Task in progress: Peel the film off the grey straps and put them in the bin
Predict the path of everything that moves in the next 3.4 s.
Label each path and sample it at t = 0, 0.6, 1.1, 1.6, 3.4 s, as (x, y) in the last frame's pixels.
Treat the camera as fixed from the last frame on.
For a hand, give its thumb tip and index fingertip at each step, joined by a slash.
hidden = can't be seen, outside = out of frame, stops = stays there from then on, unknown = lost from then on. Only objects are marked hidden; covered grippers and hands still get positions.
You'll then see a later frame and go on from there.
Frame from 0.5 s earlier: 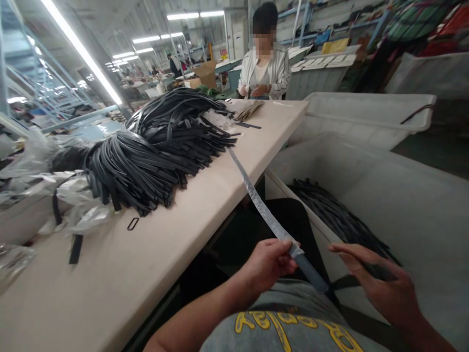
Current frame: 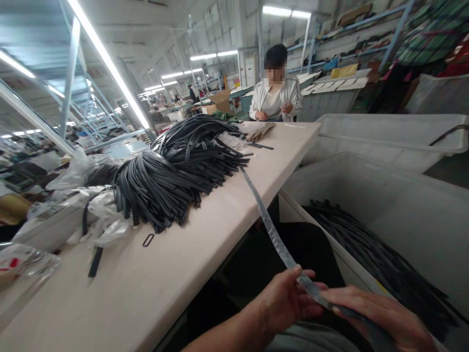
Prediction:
grey strap: (289, 262) (282, 289) (307, 291) (335, 286) hidden
grey strap: (374, 332) (376, 268) (377, 250) (390, 269) (439, 293)
left hand: (299, 265)/(313, 275) (288, 240)/(296, 244) (286, 274)/(291, 274) (319, 316)/(318, 324) (254, 296)/(251, 285)
right hand: (343, 315)/(329, 301) (342, 260)/(330, 264) (335, 243)/(324, 245) (354, 246)/(344, 246) (447, 246)/(413, 246)

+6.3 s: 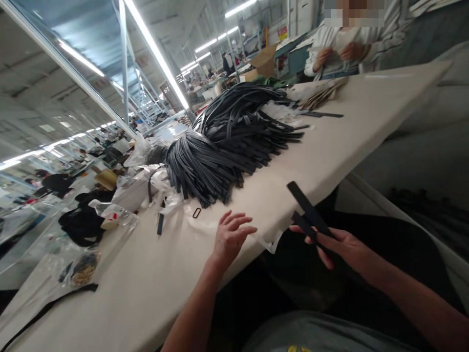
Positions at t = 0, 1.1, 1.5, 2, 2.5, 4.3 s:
grey strap: (314, 236) (310, 246) (273, 224) (252, 222) (257, 223) outside
grey strap: (322, 227) (317, 235) (285, 213) (265, 213) (269, 213) outside
clear plastic film strip: (270, 243) (274, 238) (256, 242) (268, 248) (274, 250) (388, 250)
left hand: (248, 229)/(256, 232) (237, 218)/(247, 220) (242, 221)/(252, 223) (245, 231)/(244, 226) (283, 264)/(284, 261) outside
right hand: (305, 230)/(293, 234) (308, 246)/(299, 255) (280, 223)/(270, 221) (260, 223)/(260, 231) (266, 224)/(264, 228) outside

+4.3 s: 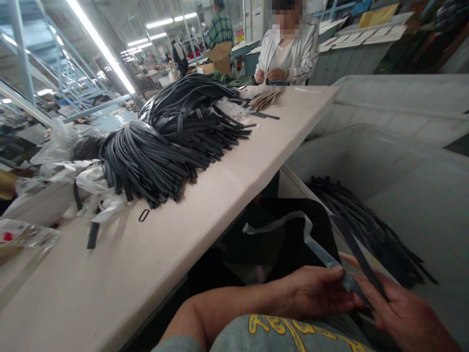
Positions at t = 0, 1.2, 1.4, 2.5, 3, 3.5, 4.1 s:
grey strap: (353, 286) (278, 247) (288, 255) (291, 300) (339, 293) (320, 297) (313, 259)
grey strap: (363, 262) (274, 239) (285, 240) hidden hidden (405, 220) (353, 210)
clear plastic film strip: (300, 223) (241, 233) (253, 234) (268, 242) hidden hidden hidden
left hand: (338, 270)/(349, 275) (275, 240)/(278, 243) (264, 236)/(267, 237) (274, 244)/(279, 247) (264, 227)/(270, 230) (301, 233)/(308, 236) (327, 231)/(328, 233)
right hand: (355, 275)/(343, 257) (289, 246)/(278, 237) (293, 252)/(282, 240) (298, 267)/(280, 258) unknown

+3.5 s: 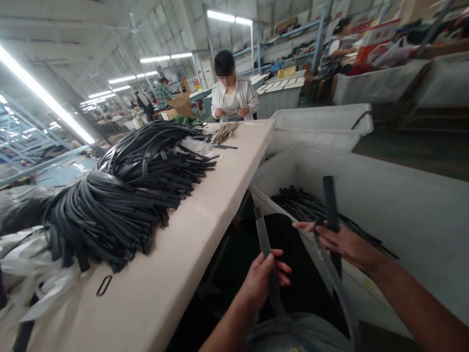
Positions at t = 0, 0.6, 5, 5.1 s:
grey strap: (300, 318) (279, 280) hidden hidden
grey strap: (333, 220) (294, 223) hidden (267, 238)
clear plastic film strip: hidden hidden (140, 213) (162, 241)
left hand: (272, 253)/(280, 253) (285, 247)/(289, 247) (134, 221)/(150, 201) (160, 234)/(180, 216)
right hand: (318, 224)/(308, 234) (279, 222)/(268, 222) unknown

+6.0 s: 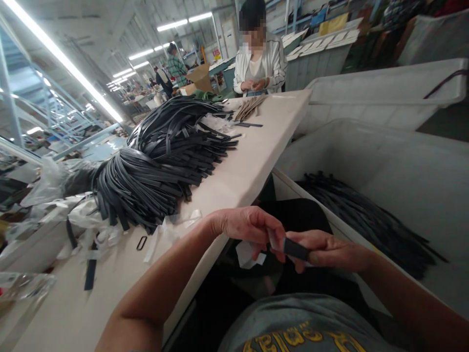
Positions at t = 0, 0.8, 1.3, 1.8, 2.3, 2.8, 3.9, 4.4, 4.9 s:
grey strap: (295, 249) (263, 226) (273, 226) (278, 269) (275, 265) (289, 260) (302, 273) (284, 267) (329, 326)
clear plastic film strip: (253, 249) (272, 256) (248, 248) (244, 248) (247, 251) (248, 249) (258, 247) hidden hidden
left hand: (275, 252)/(287, 254) (283, 269)/(286, 273) (254, 248)/(255, 254) (249, 244)/(253, 248) (254, 250)/(258, 251) (261, 246)/(266, 248) (262, 246)/(267, 246) (267, 248)/(276, 249) (282, 236)/(288, 236)
right hand: (311, 257)/(300, 274) (263, 234)/(259, 238) (272, 232)/(272, 243) (288, 279)/(304, 300) (283, 268)/(280, 264) (292, 262)/(281, 241) (340, 294)/(317, 295) (288, 268)/(280, 273) unknown

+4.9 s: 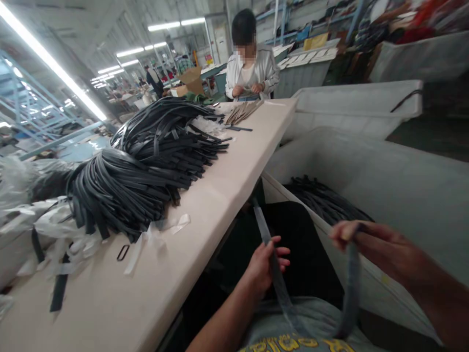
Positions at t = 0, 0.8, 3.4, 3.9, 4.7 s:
grey strap: (315, 328) (307, 253) hidden hidden hidden
clear plastic film strip: (155, 236) (155, 236) (155, 236) (155, 236) (219, 236)
left hand: (271, 239)/(276, 239) (300, 273)/(307, 273) unknown

